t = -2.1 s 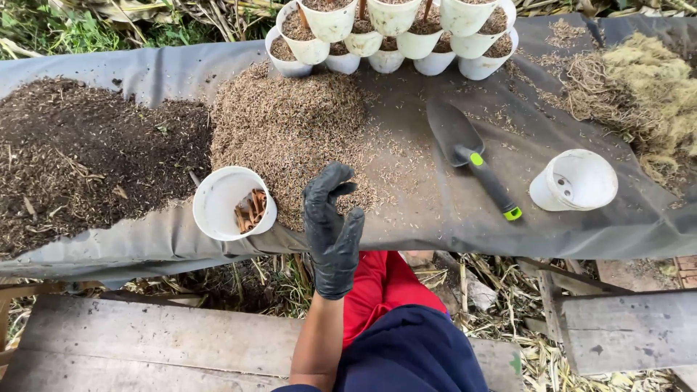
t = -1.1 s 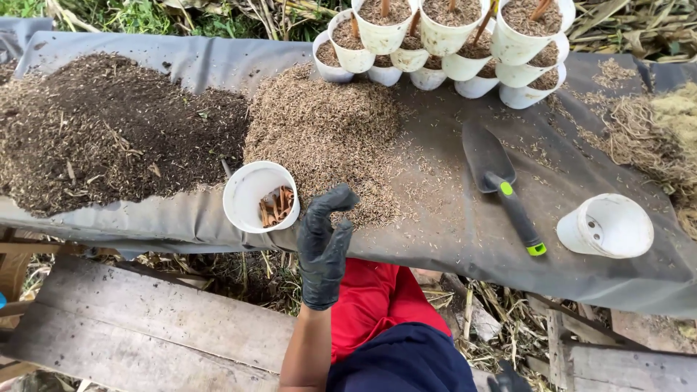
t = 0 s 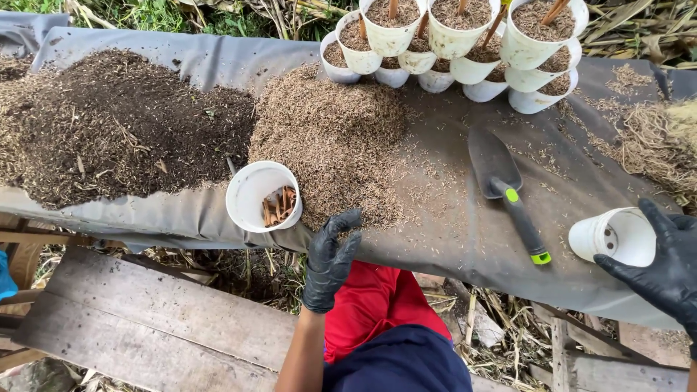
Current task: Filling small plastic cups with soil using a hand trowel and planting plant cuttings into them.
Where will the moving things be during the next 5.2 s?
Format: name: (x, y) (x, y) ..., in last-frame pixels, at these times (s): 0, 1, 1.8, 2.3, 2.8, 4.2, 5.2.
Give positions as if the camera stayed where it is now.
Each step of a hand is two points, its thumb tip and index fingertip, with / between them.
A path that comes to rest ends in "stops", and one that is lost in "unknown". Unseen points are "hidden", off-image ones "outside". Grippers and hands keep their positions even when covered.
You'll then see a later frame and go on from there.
small white plastic cup with drainage holes: (621, 237) (497, 228) (445, 168) stops
dark hand trowel with green accents: (510, 194) (510, 194) (510, 194) (534, 196) (407, 263) (375, 209) (382, 212)
left hand: (356, 232)/(357, 214) (370, 250)/(367, 230) (348, 258)/(356, 250) (308, 256)/(319, 252) (297, 262)/(309, 251) (338, 232)/(323, 208) (329, 245)/(329, 228)
right hand: (606, 271)/(636, 204) (484, 255)/(491, 184) (497, 216)/(521, 185) (540, 224)/(553, 189) (452, 268)/(414, 245) (406, 217)/(385, 195) (405, 220)/(389, 198)

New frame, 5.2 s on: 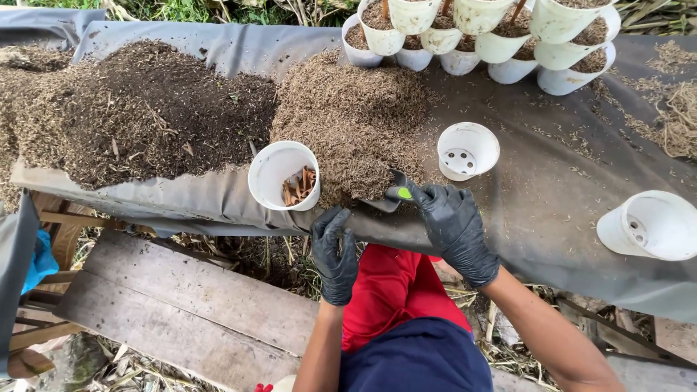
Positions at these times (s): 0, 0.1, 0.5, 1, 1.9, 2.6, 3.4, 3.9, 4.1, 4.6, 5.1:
dark hand trowel with green accents: (402, 193) (404, 193) (420, 186) (464, 160) (556, 177) (597, 124) (551, 232) (428, 191) (416, 188) (422, 193) (443, 183)
left hand: (348, 228)/(348, 210) (348, 228)/(350, 211) (352, 226)/(356, 217) (432, 203)/(407, 167) (480, 180)/(449, 126) (469, 176)/(430, 123) (457, 185)/(417, 120) (361, 159)/(360, 134) (357, 164)/(356, 139) (353, 170)/(361, 146) (351, 176)/(353, 150)
right hand: (425, 205)/(409, 183) (425, 205)/(411, 185) (434, 198)/(427, 177) (480, 178)/(487, 160) (587, 174)/(576, 161) (601, 104)/(644, 125) (573, 215)/(584, 251) (438, 198)/(447, 209) (444, 209)/(433, 185) (443, 208)/(441, 195) (460, 203)/(459, 180)

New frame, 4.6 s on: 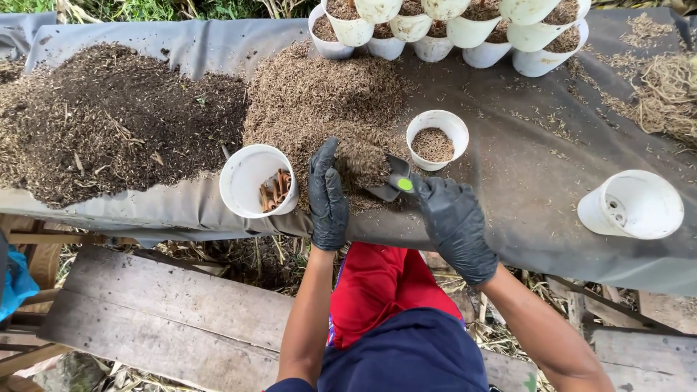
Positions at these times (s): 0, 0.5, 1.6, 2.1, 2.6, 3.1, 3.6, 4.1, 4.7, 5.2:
small white plastic cup with drainage holes: (437, 139) (437, 139) (446, 138) (444, 141) (447, 140) (436, 133) (386, 121) (352, 137) (388, 151) (400, 153)
dark hand trowel with green accents: (402, 184) (420, 174) (533, 161) (525, 130) (521, 104) (544, 130) (508, 175) (430, 156) (510, 138) (528, 140)
left hand: (327, 167)/(333, 142) (325, 174)/(326, 146) (463, 171)/(430, 99) (459, 170)/(427, 102) (461, 167)/(426, 100) (452, 158)/(415, 99) (403, 139)/(357, 92) (377, 156)/(313, 109) (410, 173)/(353, 119) (419, 174)/(370, 121)
right hand: (423, 198)/(421, 185) (439, 193)/(436, 169) (590, 153)/(513, 152) (539, 106)/(550, 118) (585, 47)/(617, 73) (583, 116)/(574, 105) (532, 172)/(532, 165) (448, 169)/(449, 155) (540, 133)/(540, 122) (561, 129)/(578, 143)

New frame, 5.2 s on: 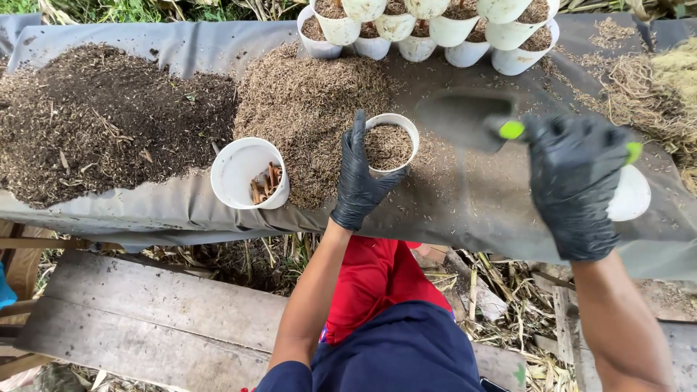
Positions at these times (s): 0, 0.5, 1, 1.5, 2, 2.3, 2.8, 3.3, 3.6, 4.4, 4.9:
small white plastic cup with drainage holes: (389, 145) (399, 146) (415, 150) stops
dark hand trowel with green accents: (507, 128) (501, 149) (508, 148) (511, 153) stops
orange-brown plant cutting: hidden hidden hidden hidden hidden hidden (263, 175) (246, 154) (343, 157) (456, 146) (439, 147)
left hand: (407, 165)/(359, 113) (414, 168)/(380, 115) (431, 176)/(399, 116) (432, 182)/(405, 121) (293, 185)/(296, 170) (268, 174)/(261, 159) (257, 157)/(251, 158) (203, 133)/(209, 132) (360, 147)/(358, 138) (429, 179)/(405, 124) (430, 181)/(407, 129)
right hand: (537, 117)/(553, 130) (522, 158)/(532, 151) (511, 170)/(517, 160) (484, 167)/(492, 149) (446, 168)/(452, 150) (446, 166)/(454, 148) (445, 169)/(453, 154) (449, 168)/(456, 152) (456, 164)/(464, 148) (449, 139)/(448, 135) (431, 142)/(430, 138)

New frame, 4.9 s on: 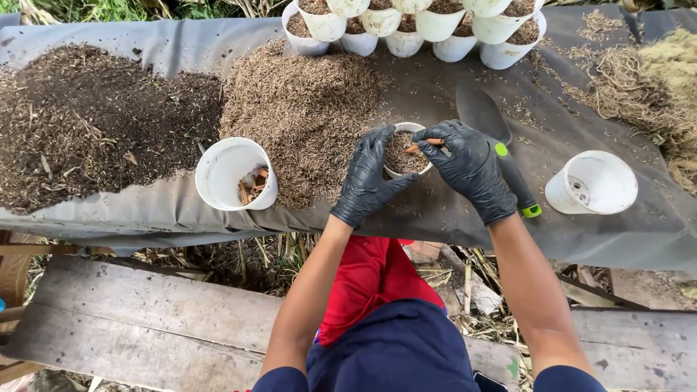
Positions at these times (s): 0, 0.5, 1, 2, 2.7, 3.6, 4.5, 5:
orange-brown plant cutting: (425, 145) (415, 144) (413, 146) (411, 151) hidden hidden (406, 148) (406, 148)
left hand: (418, 179)/(394, 126) (419, 179)/(394, 126) (418, 176)/(392, 125) (419, 179)/(392, 124) (417, 182)/(395, 127) (419, 182)/(397, 127) (413, 191)/(397, 164) (408, 183)/(400, 147)
right hand: (417, 140)/(416, 136) (407, 143)/(410, 142) (403, 151)/(404, 146) (402, 152)/(406, 149) (401, 156)/(409, 154) (391, 151)/(399, 146) (410, 186)/(412, 165) (415, 177)/(413, 148)

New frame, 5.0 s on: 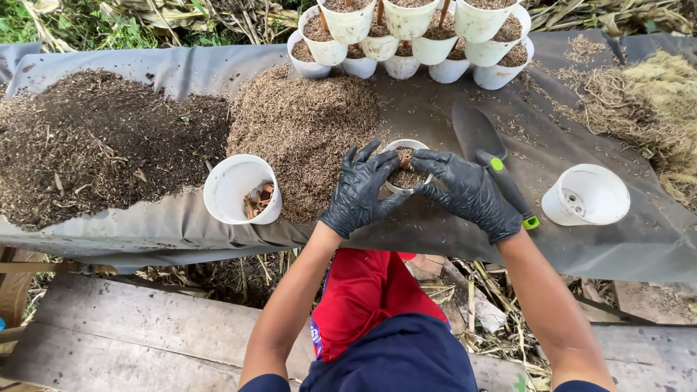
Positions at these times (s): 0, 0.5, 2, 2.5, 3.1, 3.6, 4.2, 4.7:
left hand: (409, 195)/(401, 161) (412, 198)/(405, 156) (404, 198)/(402, 168) (403, 195)/(401, 163) (402, 191)/(398, 159) (406, 189)/(404, 158) (408, 188)/(404, 159) (403, 197)/(396, 180)

